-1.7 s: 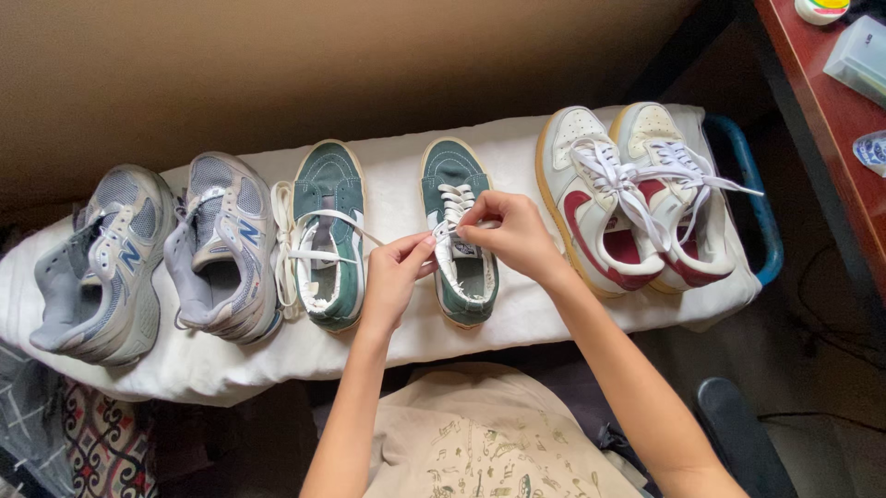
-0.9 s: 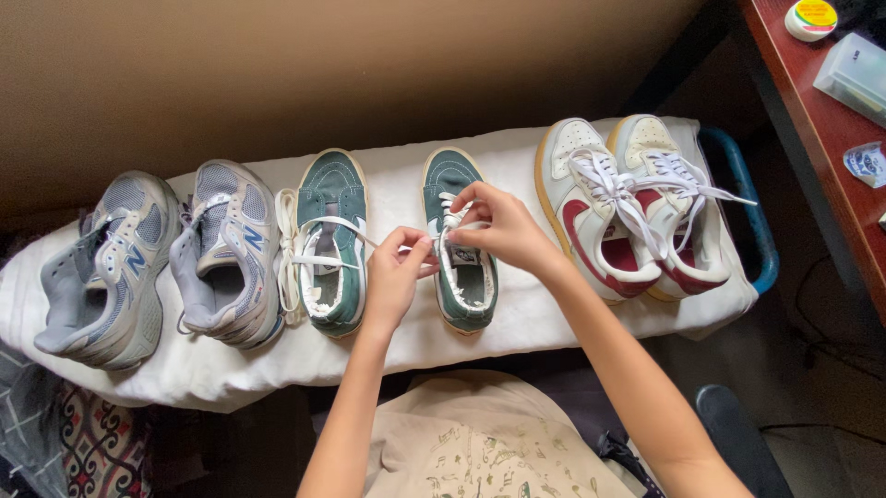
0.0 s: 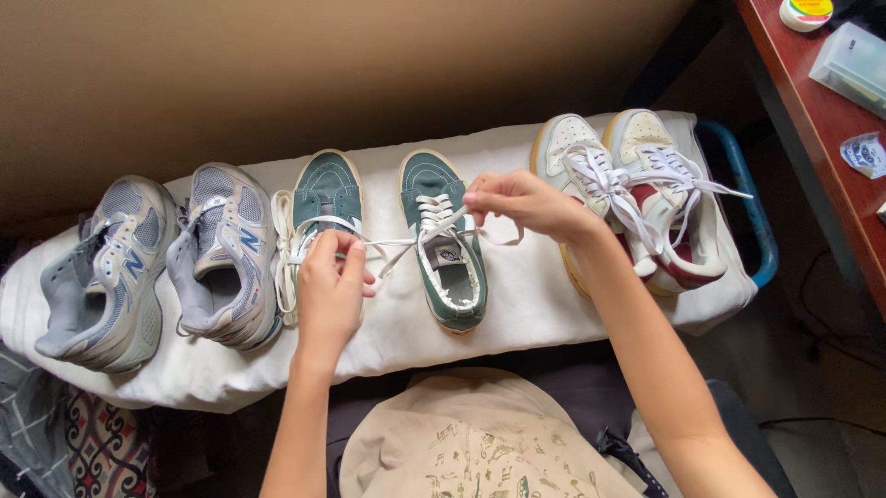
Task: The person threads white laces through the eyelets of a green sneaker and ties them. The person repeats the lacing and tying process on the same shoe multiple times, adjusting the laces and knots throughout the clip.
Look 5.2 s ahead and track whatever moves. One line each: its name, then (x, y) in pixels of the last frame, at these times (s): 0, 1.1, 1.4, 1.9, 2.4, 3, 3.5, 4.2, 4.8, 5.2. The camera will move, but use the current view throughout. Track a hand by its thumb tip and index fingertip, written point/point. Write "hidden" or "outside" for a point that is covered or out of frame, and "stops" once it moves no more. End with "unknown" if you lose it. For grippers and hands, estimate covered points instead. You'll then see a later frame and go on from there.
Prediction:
left hand: (362, 244)/(362, 253) (413, 229)/(407, 241) (402, 240)/(405, 260) (377, 208)/(411, 216) (364, 220)/(349, 209) (402, 224)/(407, 227) (327, 229)/(317, 237) (364, 228)/(360, 239) (421, 235)/(412, 233) (405, 227)/(396, 237)
right hand: (470, 197)/(473, 219) (429, 232)/(440, 238) (436, 219)/(454, 232) (449, 206)/(449, 222) (439, 202)/(452, 221) (447, 218)/(463, 235) (443, 229)/(457, 238) (446, 251)/(446, 217) (443, 249)/(453, 215) (457, 245)/(482, 252)

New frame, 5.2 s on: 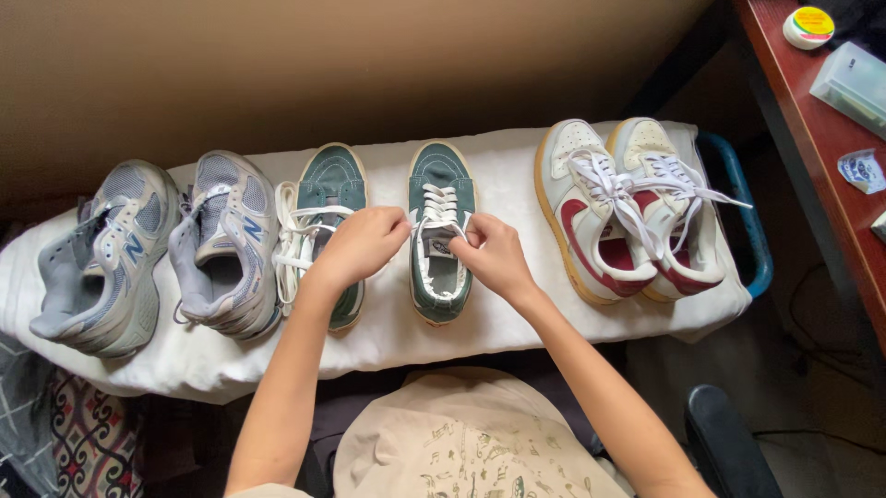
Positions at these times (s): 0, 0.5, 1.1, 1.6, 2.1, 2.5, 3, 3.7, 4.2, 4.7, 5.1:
green sneaker: (440, 234) (438, 239) (434, 254) (434, 254) (434, 254) (434, 254) (434, 254) (448, 231) (447, 227) stops
white shoelace: (439, 217) (437, 223) (419, 216) (376, 207) (380, 200) (378, 163) (341, 175) (455, 215) (448, 226) (453, 217) (451, 218)
left hand: (407, 223)/(398, 233) (407, 250)/(387, 260) (397, 178)/(389, 200) (303, 195)/(298, 209) (367, 199)/(367, 204) (261, 201)/(269, 212) (177, 180)/(181, 212) (456, 216)/(457, 203) (455, 232)/(460, 205) (462, 224)/(462, 201) (440, 234)/(423, 217)
right hand: (458, 243)/(482, 250) (457, 247)/(476, 253) (433, 200)/(421, 193) (412, 204)/(413, 215) (393, 187)/(400, 206) (447, 132)/(449, 152) (410, 153)/(413, 156) (453, 246)/(471, 234) (471, 238)/(470, 234) (484, 231)/(470, 224) (526, 202)/(520, 205)

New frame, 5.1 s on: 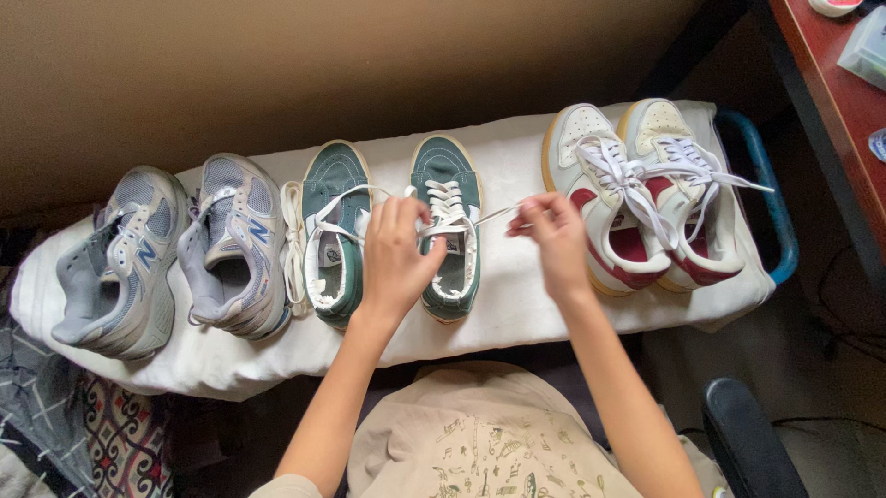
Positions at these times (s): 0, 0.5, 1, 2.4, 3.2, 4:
left hand: (441, 238)/(422, 221) (440, 245)/(421, 251) (436, 241)/(406, 237) (447, 235)/(443, 219) (441, 222)/(434, 224) (421, 226)/(422, 239)
right hand: (530, 201)/(525, 204) (489, 229)/(492, 222) (483, 233)/(481, 228) (487, 235)/(503, 244) (479, 233)/(481, 237) (486, 231)/(479, 241)

